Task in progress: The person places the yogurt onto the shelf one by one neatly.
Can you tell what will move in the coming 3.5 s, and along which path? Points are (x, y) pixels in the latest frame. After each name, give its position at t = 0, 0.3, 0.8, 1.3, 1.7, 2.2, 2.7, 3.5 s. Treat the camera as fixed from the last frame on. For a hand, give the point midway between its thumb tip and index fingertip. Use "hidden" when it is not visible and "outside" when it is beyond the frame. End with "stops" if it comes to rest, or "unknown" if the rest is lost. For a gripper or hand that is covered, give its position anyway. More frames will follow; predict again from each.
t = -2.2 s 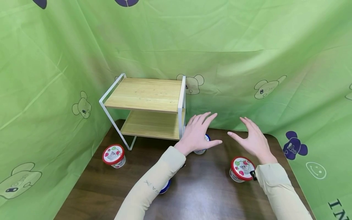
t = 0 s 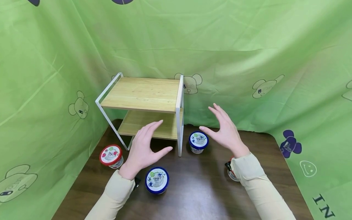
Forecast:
left hand: (170, 135) (159, 136) (144, 137) (131, 139) (120, 140) (112, 146) (111, 151) (113, 154)

